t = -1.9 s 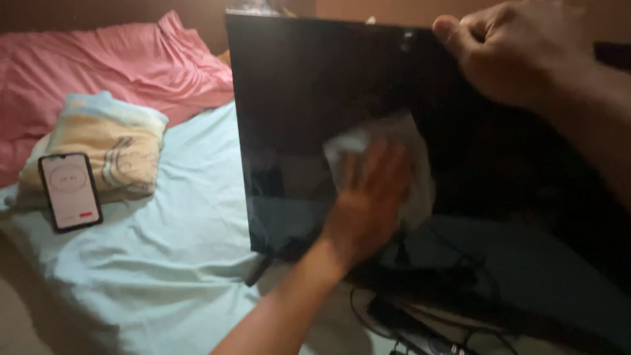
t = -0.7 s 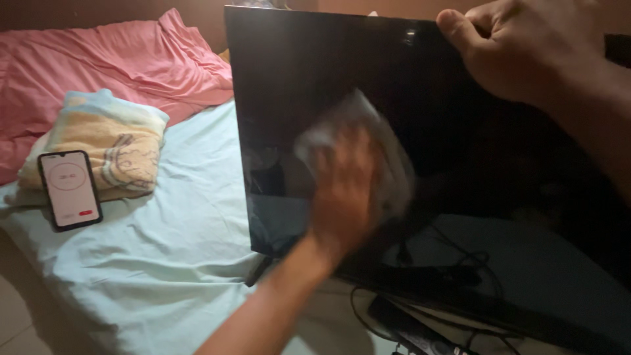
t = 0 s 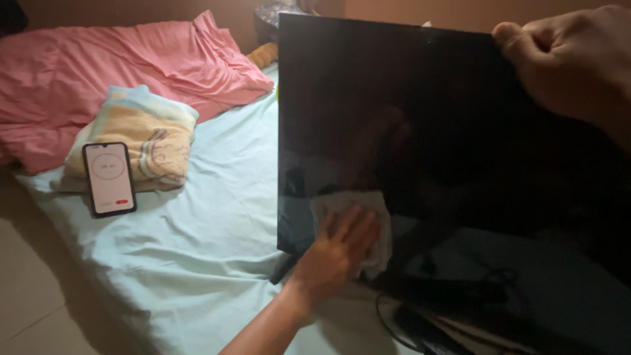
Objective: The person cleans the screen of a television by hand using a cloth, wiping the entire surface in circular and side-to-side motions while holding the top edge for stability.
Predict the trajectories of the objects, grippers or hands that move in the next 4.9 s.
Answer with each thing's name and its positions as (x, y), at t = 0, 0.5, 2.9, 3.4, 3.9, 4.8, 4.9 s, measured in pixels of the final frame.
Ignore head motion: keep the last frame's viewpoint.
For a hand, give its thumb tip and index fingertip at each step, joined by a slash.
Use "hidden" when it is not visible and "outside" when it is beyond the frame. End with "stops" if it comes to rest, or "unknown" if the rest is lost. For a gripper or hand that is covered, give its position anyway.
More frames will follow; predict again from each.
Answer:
gray cleaning cloth: (352, 230) (320, 196) (332, 219) (350, 185) (374, 199) (426, 281) (435, 252)
left hand: (362, 246)/(374, 217) (338, 221)/(329, 183) (350, 245)/(345, 207) (366, 217)/(366, 184) (389, 240)/(403, 218) (421, 303)/(454, 294) (429, 275)/(458, 262)
right hand: (512, 34)/(528, 81) (518, 25)/(519, 60) (380, 44)/(404, 34) (418, 70)/(461, 46) (423, 57)/(458, 50) unknown

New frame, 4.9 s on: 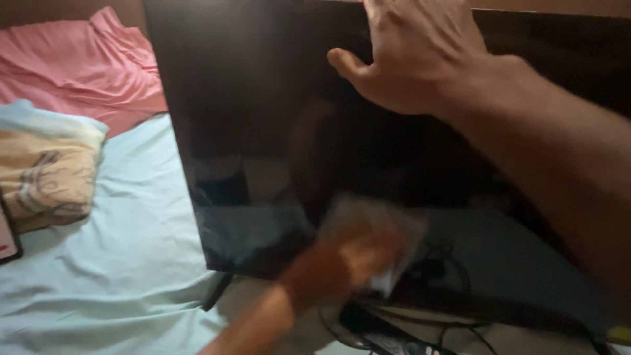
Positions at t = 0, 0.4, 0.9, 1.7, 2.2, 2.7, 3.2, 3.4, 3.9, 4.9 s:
gray cleaning cloth: (372, 242) (353, 267) (335, 186) (284, 216) (254, 182) (229, 104) (225, 195) (246, 214) (246, 242) (262, 257)
left hand: (369, 265)/(393, 247) (359, 294)/(384, 263) (349, 220)/(366, 191) (300, 237)/(304, 201) (275, 201)/(272, 166) (257, 142)/(241, 95) (246, 231)/(244, 189) (272, 237)/(251, 200) (269, 256)/(232, 227) (269, 254)/(220, 236)
right hand: (341, 56)/outside (414, 64)/(435, 1) (405, 69)/outside (420, 64)/(454, 3) (430, 68)/(462, 13) (366, 66)/outside (356, 73)/outside (354, 57)/outside (255, 56)/outside (263, 252)/(238, 217)

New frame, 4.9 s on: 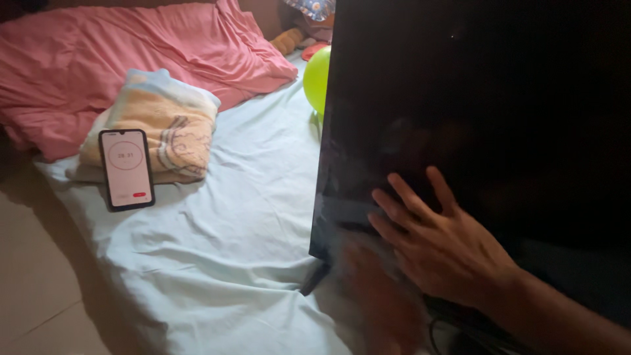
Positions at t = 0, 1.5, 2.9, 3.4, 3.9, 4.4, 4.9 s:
gray cleaning cloth: (363, 261) (371, 248) (377, 204) (385, 186) (420, 227) (439, 217) (426, 164)
left hand: (369, 260)/(324, 229) (397, 259)/(361, 228) (411, 236)/(380, 187) (415, 216)/(398, 166) (449, 252)/(446, 221) (459, 247)/(472, 218) (448, 201)/(464, 153)
right hand: (384, 260)/(363, 217) (419, 198)/(404, 129) (477, 141)/(472, 57) (488, 115)/(512, 11) (485, 114)/outside (494, 106)/outside (499, 103)/outside

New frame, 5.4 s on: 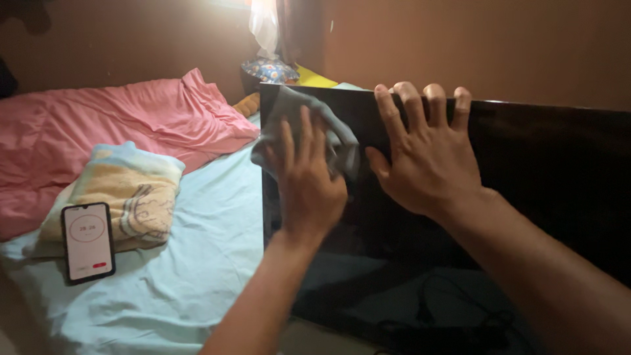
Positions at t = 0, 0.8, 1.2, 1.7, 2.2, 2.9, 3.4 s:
gray cleaning cloth: (307, 138) (370, 240) (355, 263) (353, 315) (383, 328) (418, 314) (472, 259)
left hand: (333, 167)/(323, 118) (380, 268)/(395, 238) (364, 293)/(382, 271) (354, 349)/(386, 331) (397, 350)/(421, 333) (424, 351)/(448, 330) (487, 299)/(515, 274)
right hand: (372, 156)/(386, 89) (418, 166)/(424, 99) (435, 156)/(445, 90) (430, 158)/(449, 91) (433, 153)/(451, 89) (460, 137)/(480, 85) (523, 149)/(549, 91)

